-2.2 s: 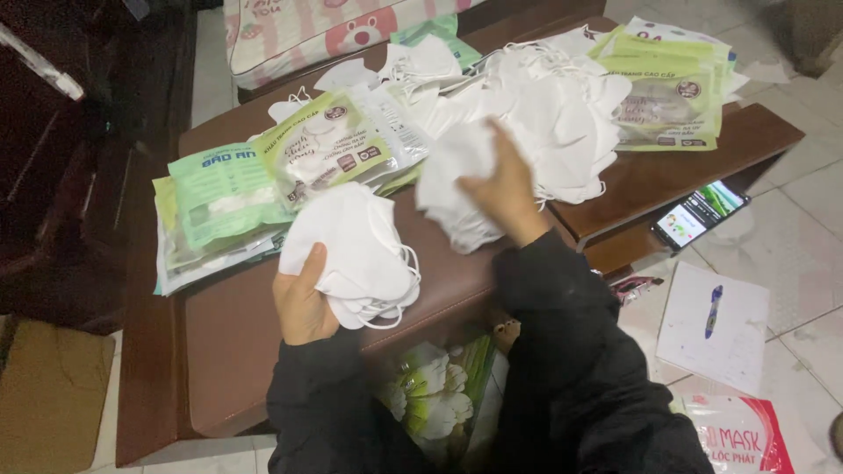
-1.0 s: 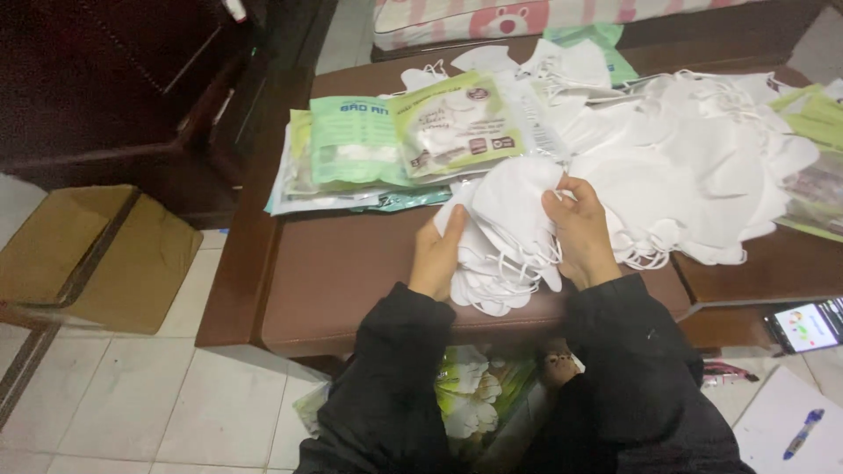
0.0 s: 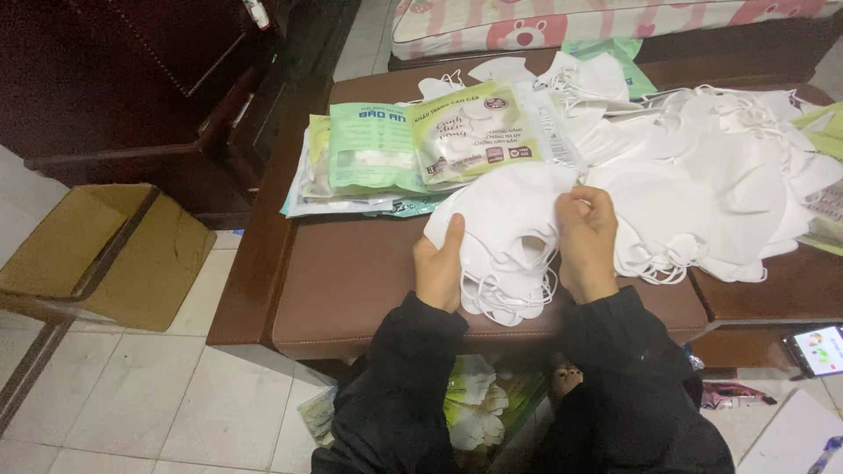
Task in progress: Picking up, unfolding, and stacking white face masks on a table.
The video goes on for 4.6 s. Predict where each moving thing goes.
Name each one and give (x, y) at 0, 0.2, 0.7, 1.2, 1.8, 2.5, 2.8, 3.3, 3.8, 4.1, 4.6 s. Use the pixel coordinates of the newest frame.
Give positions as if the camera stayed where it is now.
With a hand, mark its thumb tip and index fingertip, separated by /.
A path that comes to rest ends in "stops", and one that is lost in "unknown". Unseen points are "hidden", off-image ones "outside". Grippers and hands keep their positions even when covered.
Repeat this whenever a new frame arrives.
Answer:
stack of white face masks: (495, 257) (490, 256) (496, 249) (486, 245) (450, 229) (506, 250) (490, 250) (469, 237) (451, 222) (484, 239) (490, 246)
small bunch of white face masks: (520, 204) (580, 183) (496, 226) hidden hidden hidden hidden hidden hidden hidden hidden
bunch of white face masks: hidden hidden hidden hidden hidden hidden hidden hidden (508, 272) (610, 225) (595, 240)
left hand: (466, 210)/(463, 211) (446, 209)/(441, 209) (495, 223)/(478, 218) (472, 217)/(454, 209) (432, 223)/(419, 205) (471, 224)/(471, 220) (449, 224)/(440, 195) (436, 220)/(416, 195) (421, 216)/(420, 204) (451, 226)/(457, 214) (458, 231)/(468, 220)
right hand: (563, 203)/(569, 196) (629, 186)/(637, 181) (526, 212)/(534, 208) (521, 213)/(540, 176) (551, 221)/(559, 198) (551, 206)/(558, 200) (606, 191)/(609, 186) (528, 222)/(549, 207) (494, 263)/(513, 212) (613, 225)/(663, 188) (670, 194)/(674, 188)

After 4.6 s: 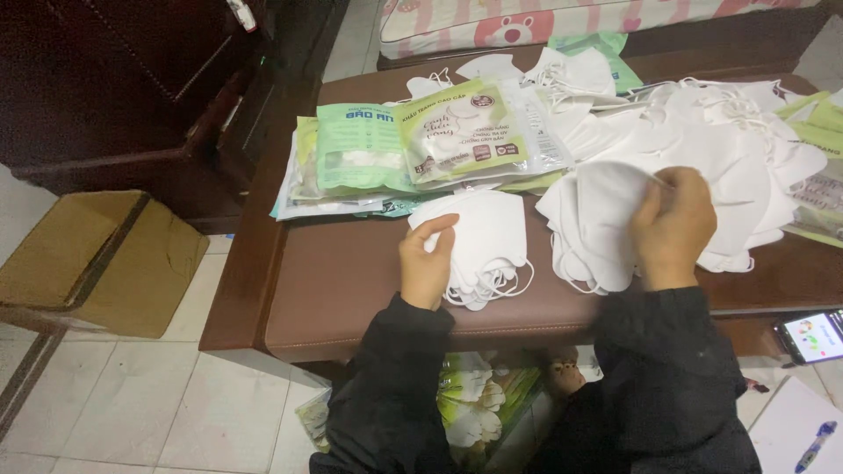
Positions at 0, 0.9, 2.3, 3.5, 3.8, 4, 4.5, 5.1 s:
stack of white face masks: (479, 244) (495, 255) (498, 257) (496, 254) (493, 252) (485, 255) stops
white face mask: (609, 217) (501, 243) hidden hidden hidden hidden hidden hidden
white face mask: hidden hidden hidden (587, 229) (600, 199) (552, 220) (490, 248) (483, 248)
left hand: (447, 230)/(457, 219) (468, 229)/(475, 228) (474, 226)/(470, 226) (472, 226)/(466, 224) (465, 228)/(466, 223) (463, 228)/(454, 222) (483, 226)/(462, 215) (459, 237)/(473, 233)
right hand: (657, 188)/(660, 182) (637, 213)/(649, 206) (607, 220)/(638, 195) (624, 213)/(636, 206) (656, 180)/(663, 181) (592, 193)/(599, 188) (541, 203)/(546, 200) (634, 183)/(642, 179)

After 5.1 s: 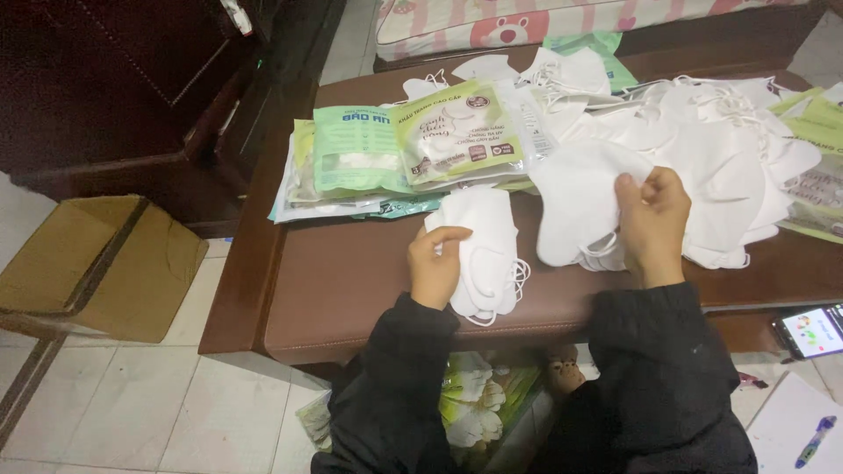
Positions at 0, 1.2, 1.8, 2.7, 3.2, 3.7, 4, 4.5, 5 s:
stack of white face masks: (479, 250) (490, 249) (489, 249) (491, 251) (490, 260) (496, 257) (497, 258) (483, 265) (495, 260)
white face mask: (582, 200) (493, 247) (492, 247) hidden hidden hidden hidden hidden hidden
white face mask: hidden (637, 202) (635, 191) (497, 244) hidden hidden hidden hidden hidden
white face mask: hidden hidden hidden (619, 211) (514, 239) (499, 246) (499, 247) hidden hidden
white face mask: hidden hidden hidden hidden (622, 201) (626, 208) (631, 195) (522, 228) (499, 255)
left hand: (456, 237)/(470, 233) (463, 241)/(480, 237) (463, 239)/(474, 228) (460, 246)/(479, 230) (482, 230)/(480, 227) (471, 235)/(478, 236) (471, 233)/(478, 235) (469, 236)/(473, 225) (477, 232)/(474, 230)
right hand: (628, 181)/(637, 177) (660, 214)/(684, 200) (676, 177)/(676, 184) (641, 219)/(662, 208) (540, 219)/(543, 211) (642, 212)/(684, 194) (670, 178)/(675, 181) (557, 202)/(559, 197) (639, 216)/(689, 194)

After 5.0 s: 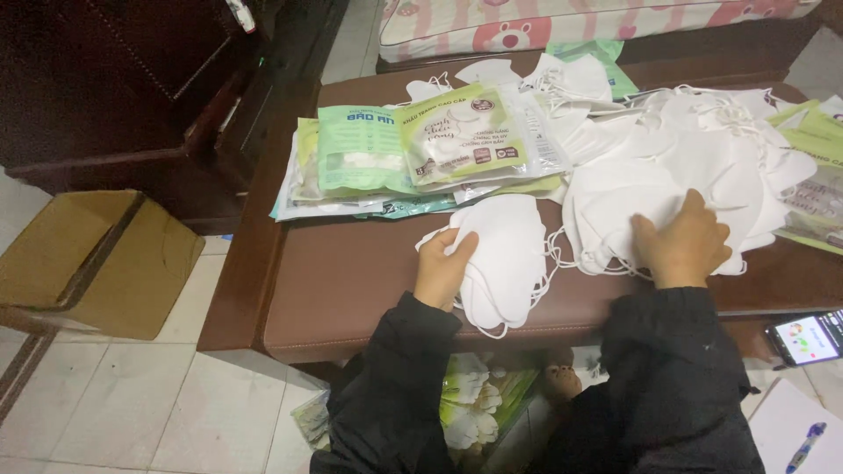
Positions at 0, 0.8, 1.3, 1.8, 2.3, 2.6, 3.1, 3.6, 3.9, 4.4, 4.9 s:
stack of white face masks: (498, 261) (502, 259) (502, 259) (501, 258) (499, 255) (499, 255) (496, 256) (493, 259) (479, 255) (480, 247) (411, 214)
white face mask: (630, 213) (516, 225) (510, 230) hidden hidden hidden hidden hidden hidden hidden hidden
white face mask: hidden hidden (624, 219) (504, 244) (504, 242) (505, 242) hidden hidden hidden hidden hidden
few folded white face masks: hidden hidden hidden hidden (616, 213) (617, 213) (608, 199) (500, 225) (553, 197) (477, 223) hidden
left hand: (481, 232)/(477, 231) (480, 229)/(476, 231) (473, 234)/(476, 233) (475, 234)/(455, 229) (473, 233)/(457, 228) (473, 233)/(474, 235) (468, 234)/(466, 232) (444, 213)/(456, 211) (447, 228)/(419, 194) (465, 230)/(452, 219) (390, 219)/(334, 200)
right hand: (640, 220)/(690, 199) (577, 200)/(583, 193) (672, 197)/(674, 195) (537, 213)/(539, 214) (632, 220)/(651, 219) (633, 220)/(656, 205) (645, 187)/(663, 181) (528, 215)/(542, 206) (576, 189)/(590, 185) (502, 216)/(525, 197) (460, 270)/(500, 207)

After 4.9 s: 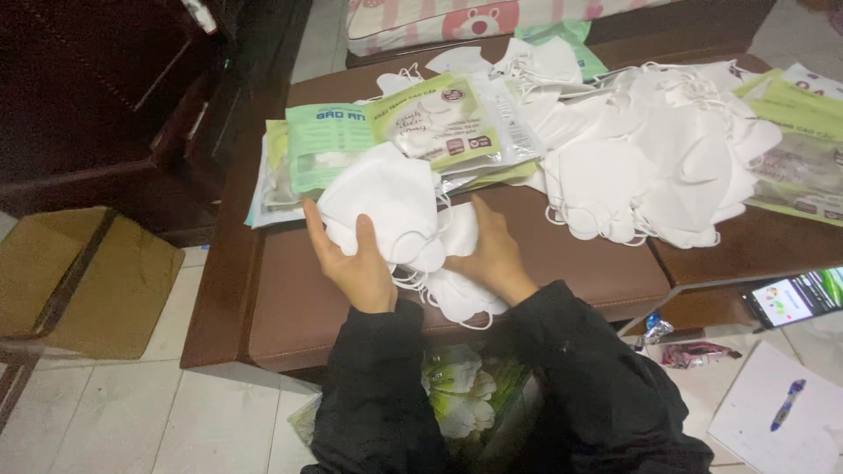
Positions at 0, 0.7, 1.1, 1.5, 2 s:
stack of white face masks: (385, 211) (403, 212) (408, 213) (426, 231) (466, 246)
thin bunch of white face masks: (461, 279) (464, 271) (468, 281) (516, 210) (471, 241)
left hand: (364, 218)/(304, 203) (373, 218)/(369, 208) (378, 216)/(374, 206) (403, 220)/(400, 212) (425, 230)/(432, 236)
right hand: (440, 263)/(476, 197) (594, 185)/(618, 153) (458, 253)/(472, 227) (527, 197)/(542, 176) (509, 201)/(502, 193)

